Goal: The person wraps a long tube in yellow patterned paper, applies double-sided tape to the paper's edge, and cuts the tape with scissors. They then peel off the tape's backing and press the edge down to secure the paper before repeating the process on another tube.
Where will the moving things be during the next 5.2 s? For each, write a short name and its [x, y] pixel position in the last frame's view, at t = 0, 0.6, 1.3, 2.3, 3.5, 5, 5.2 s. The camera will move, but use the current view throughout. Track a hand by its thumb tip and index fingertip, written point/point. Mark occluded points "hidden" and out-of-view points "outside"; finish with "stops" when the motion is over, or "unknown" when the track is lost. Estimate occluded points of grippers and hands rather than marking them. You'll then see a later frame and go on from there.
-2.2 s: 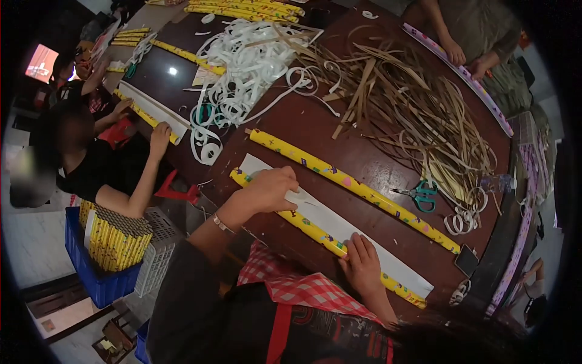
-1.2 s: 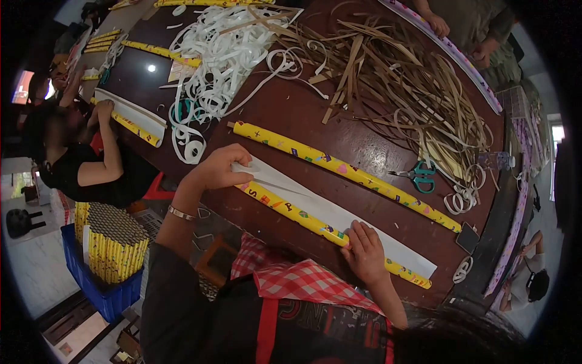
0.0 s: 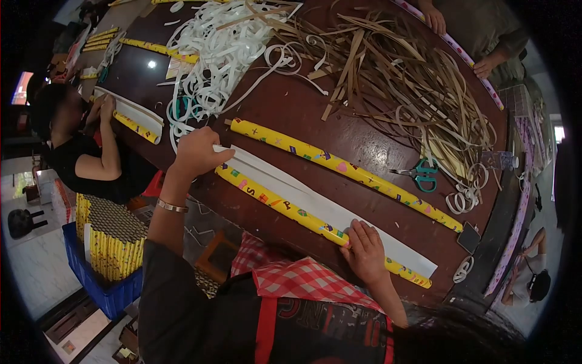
white double-sided tape roll: hidden hidden [214, 159] [217, 163] [218, 149] [216, 143] [217, 143]
left hand: [229, 153]/[215, 146] [230, 153]/[215, 147] [229, 165]/[217, 154] [233, 149]/[229, 145] [229, 158]/[215, 150] [229, 148]/[213, 144] [230, 148]/[213, 144]

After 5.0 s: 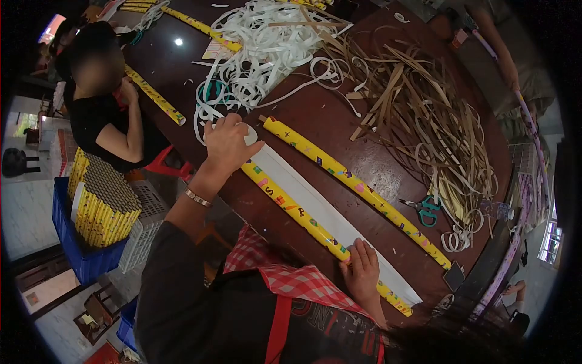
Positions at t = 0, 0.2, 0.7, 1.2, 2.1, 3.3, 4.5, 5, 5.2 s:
tube in yellow patterned paper with a loose white flap: [314, 228] [314, 228] [314, 228] [317, 233] [317, 231] [316, 231] [322, 235] [325, 237] [332, 244]
left hand: [257, 144]/[242, 136] [257, 144]/[242, 135] [259, 145]/[244, 134] [259, 144]/[245, 133] [255, 144]/[244, 133] [249, 138]/[237, 123] [283, 191]/[277, 164] [277, 183]/[268, 155] [272, 179]/[265, 156]

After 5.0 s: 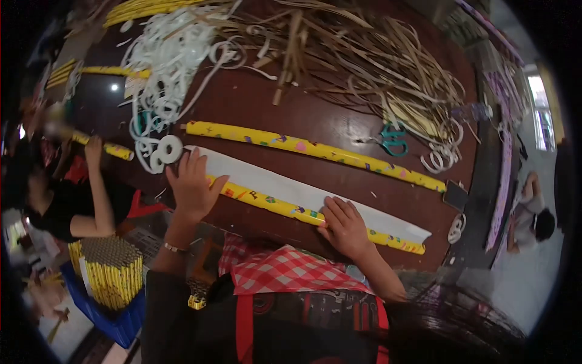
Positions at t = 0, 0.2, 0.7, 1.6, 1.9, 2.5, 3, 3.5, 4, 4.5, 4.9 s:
tube in yellow patterned paper with a loose white flap: [289, 209] [304, 213] [320, 221] [344, 229] [350, 232] [350, 233] [324, 221] [312, 218] [307, 216] [317, 221] [314, 219]
left hand: [222, 178]/[203, 157] [218, 177]/[202, 158] [295, 224]/[303, 194] unknown
right hand: [323, 228]/[326, 210] [323, 228]/[326, 210] [320, 229]/[327, 212] [373, 243]/[387, 227] [383, 246]/[396, 230] [407, 249]/[418, 237] [407, 246]/[417, 233] [408, 246]/[417, 232] [408, 245]/[417, 231] [422, 245]/[432, 234] [409, 151]/[405, 138]

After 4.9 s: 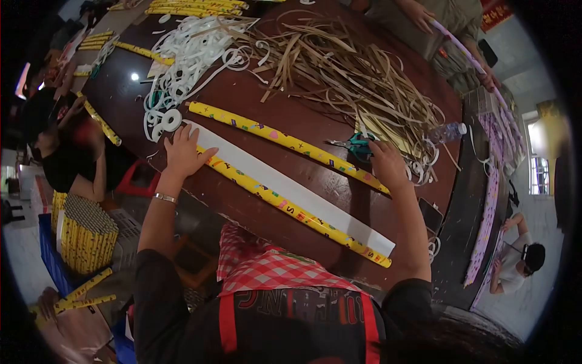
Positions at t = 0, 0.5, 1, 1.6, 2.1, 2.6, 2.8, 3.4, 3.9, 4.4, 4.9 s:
tube in yellow patterned paper with a loose white flap: [275, 199] [266, 196] [232, 175] [226, 170] [225, 170] [219, 164] [201, 147] stops
teal-handled scissors: [353, 146] [353, 142] [345, 130] [314, 109] [265, 87] [203, 103] [203, 103] [204, 109] [204, 117] [213, 116] [208, 116]
thin brown paper strip: hidden hidden hidden hidden [287, 166] [319, 148] stops
left hand: [213, 152]/[193, 130] [215, 150]/[195, 131] [207, 156]/[196, 135] [203, 157]/[194, 144] [205, 157]/[194, 146] [205, 159]/[196, 148] [180, 137]/[174, 129] [172, 125]/[165, 116] [173, 135]/[167, 118] [173, 123]/[168, 109] [184, 130]/[175, 116]
right hand: [375, 156]/[372, 144] [368, 152]/[359, 131] [354, 143]/[352, 114] [334, 120]/[325, 98] [264, 100]/[271, 82] [207, 119]/[207, 100] [208, 118]/[208, 99] [205, 120]/[208, 97] [203, 126]/[207, 104] [218, 128]/[216, 104] [214, 126]/[213, 103]

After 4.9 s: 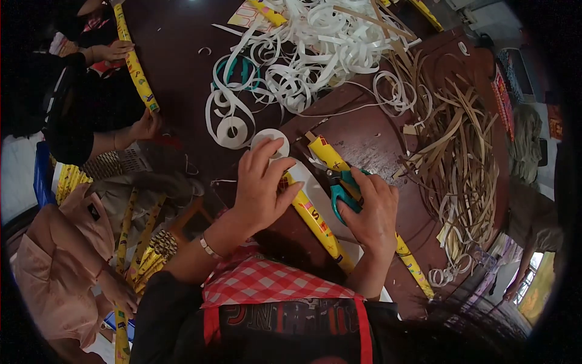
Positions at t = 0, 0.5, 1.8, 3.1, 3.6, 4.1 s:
teal-handled scissors: [338, 182] [349, 167] [332, 151] [326, 152] stops
left hand: [296, 185]/[292, 161] [301, 194]/[296, 188] [296, 195]/[291, 189] unknown
right hand: [342, 203]/[354, 169] [369, 185]/[356, 157] [343, 151]/[341, 134] [337, 152]/[329, 137] stops

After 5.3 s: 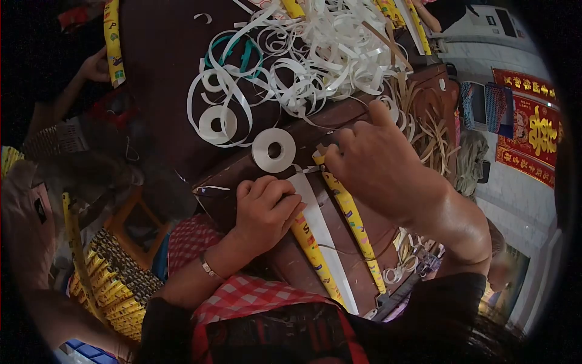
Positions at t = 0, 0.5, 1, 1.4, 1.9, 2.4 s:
tube in yellow patterned paper with a loose white flap: [316, 259] [322, 266] [326, 267] [325, 269] [325, 270] [331, 280]
teal-handled scissors: [326, 167] [374, 171] [364, 185] stops
thin brown paper strip: [368, 259] [368, 259] [368, 259] [333, 248] [390, 253] [375, 246]
right hand: [355, 162]/[355, 158] [380, 190]/[386, 161] [369, 213]/[379, 197] [344, 255]/[344, 253] [427, 258]/[438, 251] [334, 300]/[345, 296]

